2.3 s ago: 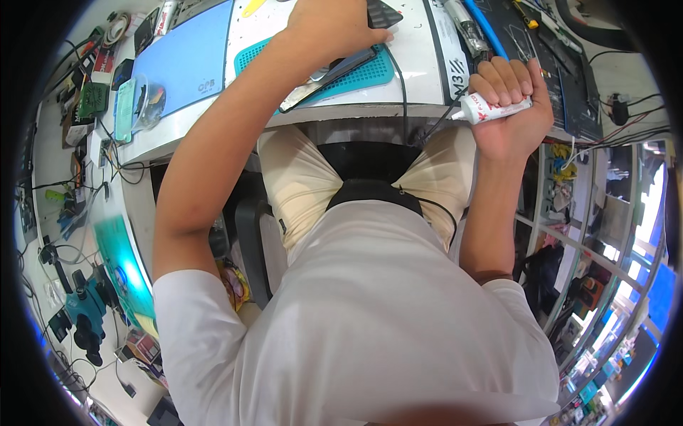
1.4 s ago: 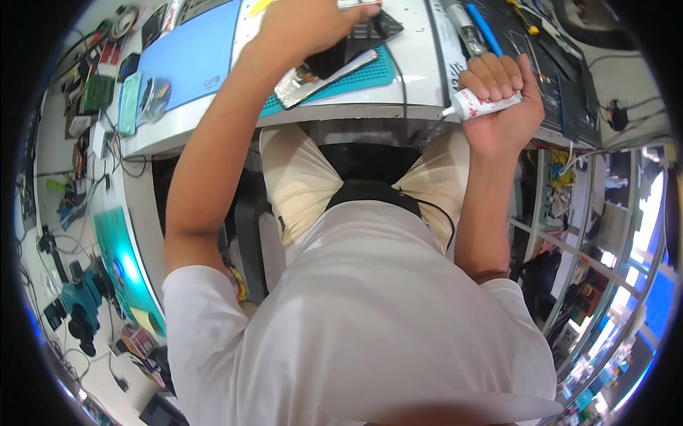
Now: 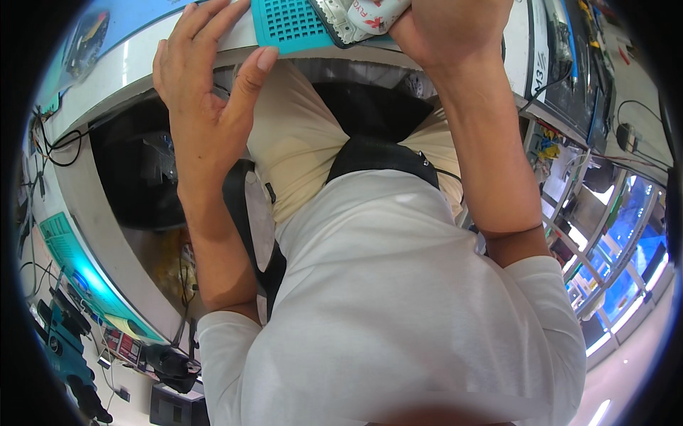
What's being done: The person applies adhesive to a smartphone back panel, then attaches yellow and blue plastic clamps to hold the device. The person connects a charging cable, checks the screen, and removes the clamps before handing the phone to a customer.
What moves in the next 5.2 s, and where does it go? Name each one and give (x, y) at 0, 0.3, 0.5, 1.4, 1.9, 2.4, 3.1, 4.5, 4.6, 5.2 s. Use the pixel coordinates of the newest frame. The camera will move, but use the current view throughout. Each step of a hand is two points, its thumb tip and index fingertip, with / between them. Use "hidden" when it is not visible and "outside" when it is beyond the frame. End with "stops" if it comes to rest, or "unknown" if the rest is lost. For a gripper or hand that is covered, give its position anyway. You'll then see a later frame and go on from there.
white adhesive tube with red print: (378, 11) (372, 16) (365, 19) (403, 20) (434, 9) (410, 16) (439, 12) (481, 15) (482, 15) (446, 10)

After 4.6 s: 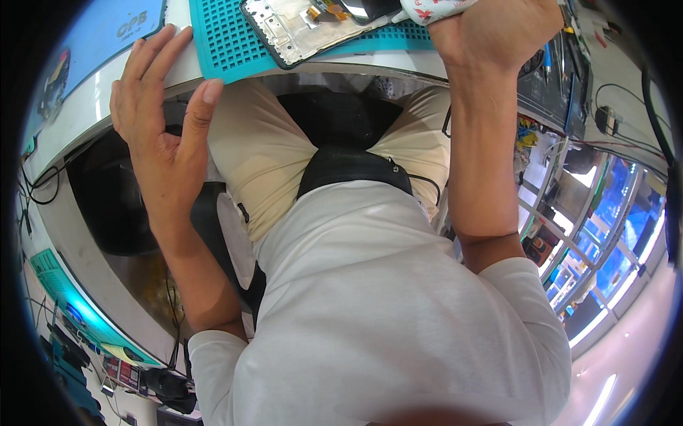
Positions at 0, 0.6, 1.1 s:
white adhesive tube with red print: (438, 7) (397, 6) (327, 17)

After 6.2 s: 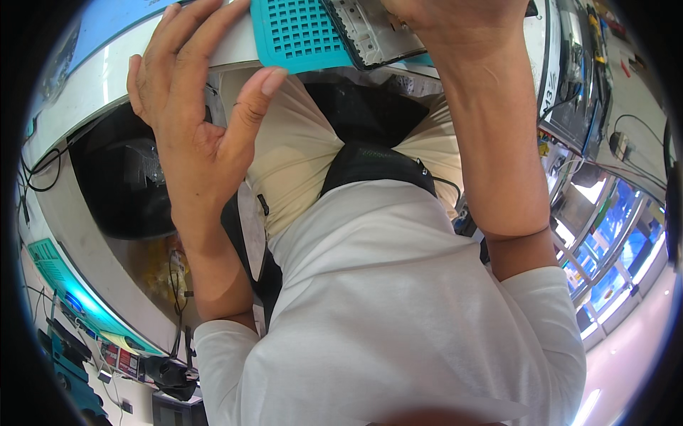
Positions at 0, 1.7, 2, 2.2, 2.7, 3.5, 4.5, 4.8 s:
white adhesive tube with red print: hidden hidden hidden hidden hidden (595, 116) (567, 149) (580, 80)
black smartphone with detachable screen: (376, 30) (376, 30) (376, 30) (376, 30) (376, 30) (376, 30) (427, 10) (455, 14)
left hand: (286, 74)/(249, 5) (281, 68)/(247, 3) (284, 67)/(248, 1) (282, 68)/(246, 3) (282, 66)/(250, 1) (202, 29)/outside (508, 8)/outside (525, 22)/outside

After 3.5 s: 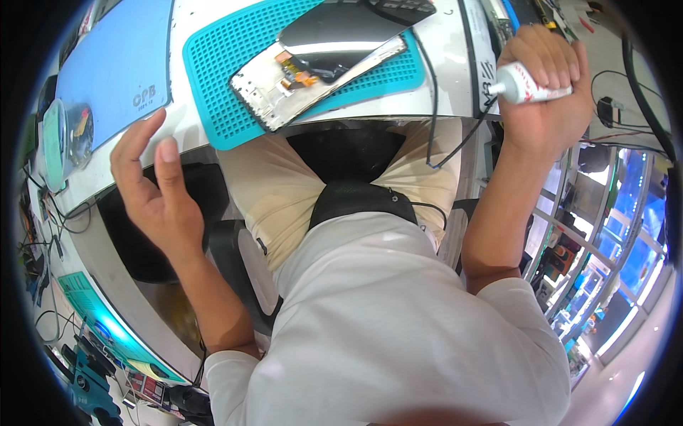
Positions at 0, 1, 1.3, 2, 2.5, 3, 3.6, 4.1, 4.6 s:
white adhesive tube with red print: (530, 85) (520, 134) (500, 56) (451, 33) (494, 37) (525, 96) (521, 105) stops
black smartphone with detachable screen: (322, 60) (336, 62) (353, 57) (341, 53) (351, 48) (367, 30) (346, 29) (332, 36) (333, 41)
left hand: (170, 134)/(158, 109) (386, 26)/outside (394, 32)/outside (320, 55)/(286, 7) (373, 31)/outside (407, 18)/outside (369, 35)/outside (349, 61)/(314, 6) (348, 61)/outside
right hand: (579, 43)/(578, 85) (569, 101)/(561, 131) (560, 27)/(545, 52) outside/(496, 11) (554, 11)/(547, 39) (573, 72)/(566, 101) (570, 78)/(560, 107) (573, 63)/(568, 99) (574, 69)/(564, 100)

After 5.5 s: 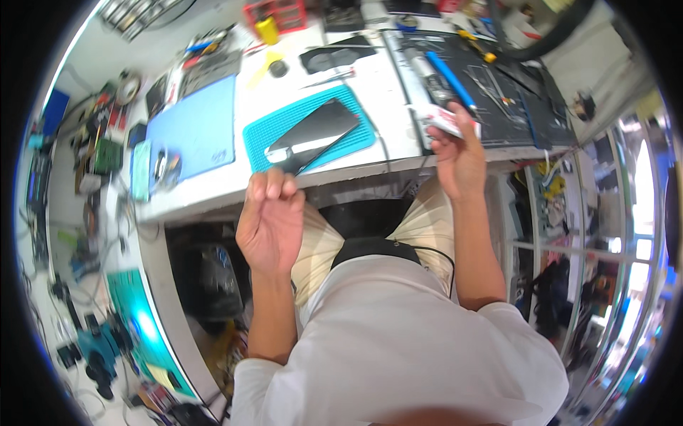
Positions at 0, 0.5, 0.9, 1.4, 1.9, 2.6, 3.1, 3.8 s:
white adhesive tube with red print: (446, 120) (403, 92) (393, 96) stops
black smartphone with detachable screen: (313, 135) (313, 135) (313, 135) (318, 139) (327, 155) (338, 207) (334, 204) (352, 210)
left hand: (251, 190)/(261, 197) (270, 182)/(290, 218) (201, 178)/(233, 180) (282, 126)/(275, 121) (281, 150)/(282, 147) (315, 206)/(323, 183) (324, 209)/(324, 188) (369, 223)/(357, 193)
right hand: (465, 116)/(449, 106) (407, 103)/(393, 89) (390, 114)/(392, 93) (330, 162)/(308, 179) (325, 178)/(322, 177) (343, 229)/(344, 210) (343, 229)/(346, 214) (376, 232)/(383, 217)

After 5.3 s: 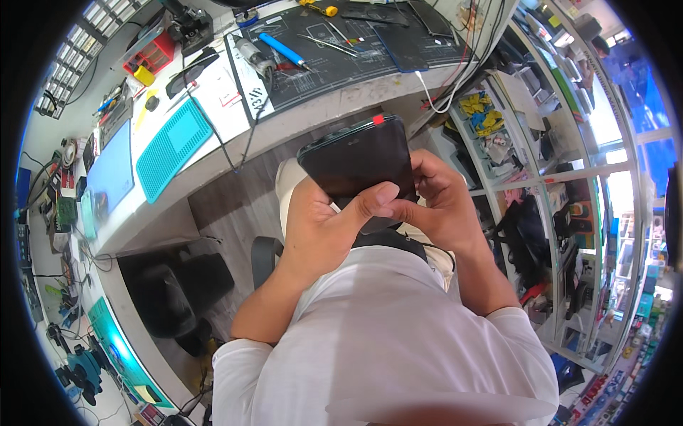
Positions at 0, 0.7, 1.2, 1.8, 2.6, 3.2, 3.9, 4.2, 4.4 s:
black smartphone with detachable screen: (361, 166) (485, 190) (543, 182) (563, 202) (567, 205) (459, 156) (449, 146) (467, 116) (490, 115)
yellow plastic clamp: hidden hidden hidden hidden hidden hidden (485, 124) (489, 133) (516, 147)
left hand: (390, 192)/(387, 170) (497, 201)/(491, 183) (554, 154)/(551, 161) (567, 168)/(567, 174) (562, 177)/(561, 186) (462, 168)/(457, 149) (456, 157)/(453, 149) (477, 134)/(468, 121) (500, 138)/(490, 121)
right hand: (381, 208)/(386, 178) (483, 216)/(482, 199) (553, 222)/(594, 200) (562, 217)/(577, 212) (567, 225)/(582, 221) (503, 200)/(510, 183) (485, 121)/(490, 125) (498, 137)/(493, 132) (526, 152)/(521, 145)

